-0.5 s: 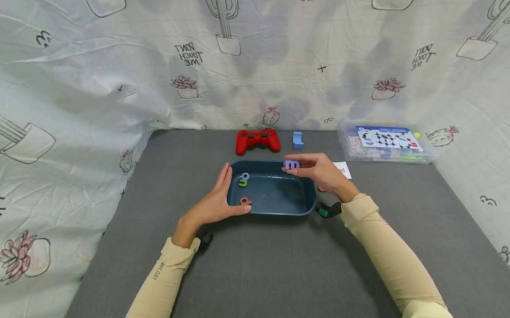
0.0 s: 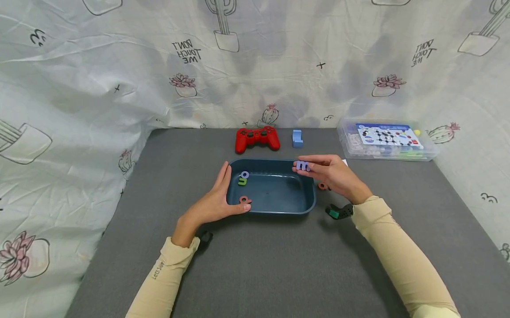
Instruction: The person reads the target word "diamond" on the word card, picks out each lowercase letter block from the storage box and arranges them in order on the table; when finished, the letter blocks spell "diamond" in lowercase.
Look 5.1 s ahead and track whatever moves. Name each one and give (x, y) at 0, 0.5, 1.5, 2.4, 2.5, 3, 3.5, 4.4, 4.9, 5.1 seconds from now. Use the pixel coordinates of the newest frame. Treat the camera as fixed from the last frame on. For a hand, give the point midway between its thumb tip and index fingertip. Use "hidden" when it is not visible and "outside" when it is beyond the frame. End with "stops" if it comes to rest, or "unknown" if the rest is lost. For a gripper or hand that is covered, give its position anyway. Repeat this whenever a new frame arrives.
purple letter m block: (302, 166) (318, 169) (343, 176) (352, 182) (352, 183) (349, 185) stops
right hand: (301, 161) (317, 164) (346, 173) (355, 178) (354, 180) (352, 183) (350, 185) (351, 185) (354, 173) (352, 164)

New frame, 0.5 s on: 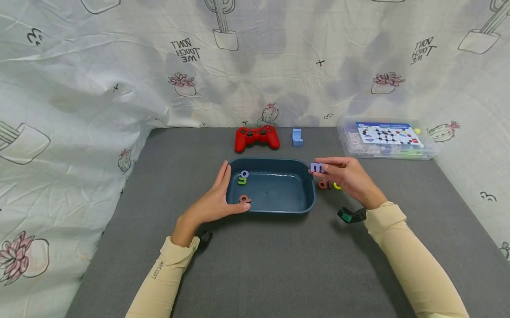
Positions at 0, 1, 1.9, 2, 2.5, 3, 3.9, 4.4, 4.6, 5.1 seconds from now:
purple letter m block: (318, 168) (343, 175) (352, 181) (351, 182) (349, 184) stops
right hand: (317, 163) (346, 172) (355, 177) (354, 179) (352, 182) (350, 184) (351, 184) (354, 172) (352, 163) (339, 144)

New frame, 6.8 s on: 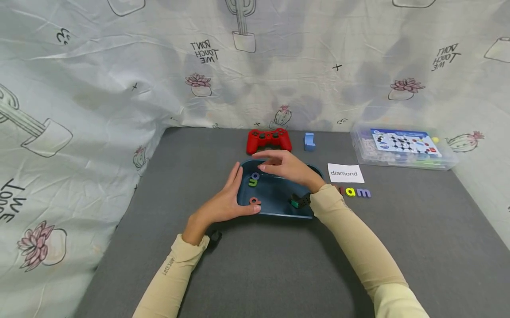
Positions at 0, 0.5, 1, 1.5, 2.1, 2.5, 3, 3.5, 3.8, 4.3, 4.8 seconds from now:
purple letter o block: (255, 176) (256, 175) (262, 183) (262, 185) (261, 186) (261, 186) (260, 186) (257, 183) (256, 179) (257, 180) (256, 174)
right hand: (254, 162) (250, 175) (255, 183) (257, 187) (257, 186) (257, 188) (256, 188) (251, 184) (252, 181) (253, 178) (252, 174)

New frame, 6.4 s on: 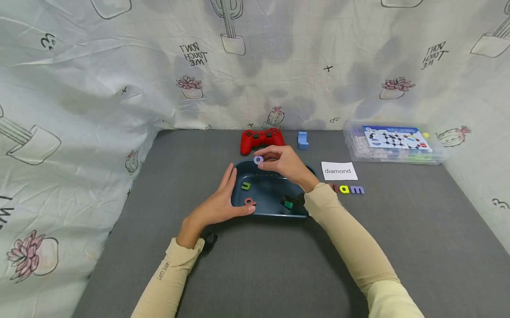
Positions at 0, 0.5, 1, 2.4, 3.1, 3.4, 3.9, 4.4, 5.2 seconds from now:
purple letter o block: (258, 160) (274, 160) (294, 165) (345, 173) (370, 174) (372, 179) (371, 188) stops
right hand: (254, 160) (270, 161) (291, 164) (343, 172) (368, 175) (369, 180) (370, 189) stops

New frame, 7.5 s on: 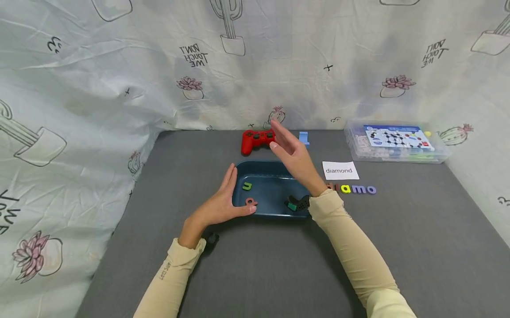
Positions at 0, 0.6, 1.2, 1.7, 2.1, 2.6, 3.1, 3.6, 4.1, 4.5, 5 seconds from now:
green letter n block: (247, 186) (247, 186) (247, 186) (247, 186) (249, 190) (250, 190) (251, 189) (251, 184) (253, 177) (264, 164) (294, 159)
right hand: (270, 133) (243, 157) (242, 172) (241, 185) (244, 190) (247, 193) (247, 193) (248, 184) (248, 175) (258, 164) (290, 154)

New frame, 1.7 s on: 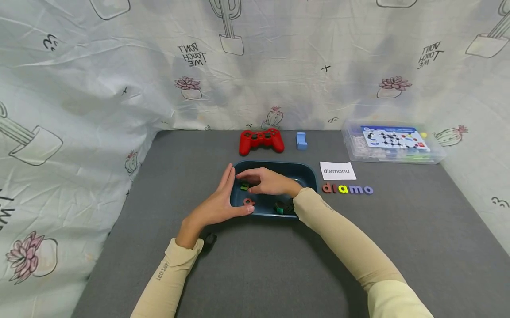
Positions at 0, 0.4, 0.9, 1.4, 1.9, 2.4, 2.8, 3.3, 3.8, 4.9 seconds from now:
green letter n block: (245, 186) (247, 189) (248, 190) (249, 189) (249, 184) (251, 177) (263, 164) (292, 159) (308, 159) (339, 167)
right hand: (239, 184) (242, 190) (245, 193) (245, 193) (246, 184) (247, 175) (256, 164) (288, 154) (305, 154) (340, 164)

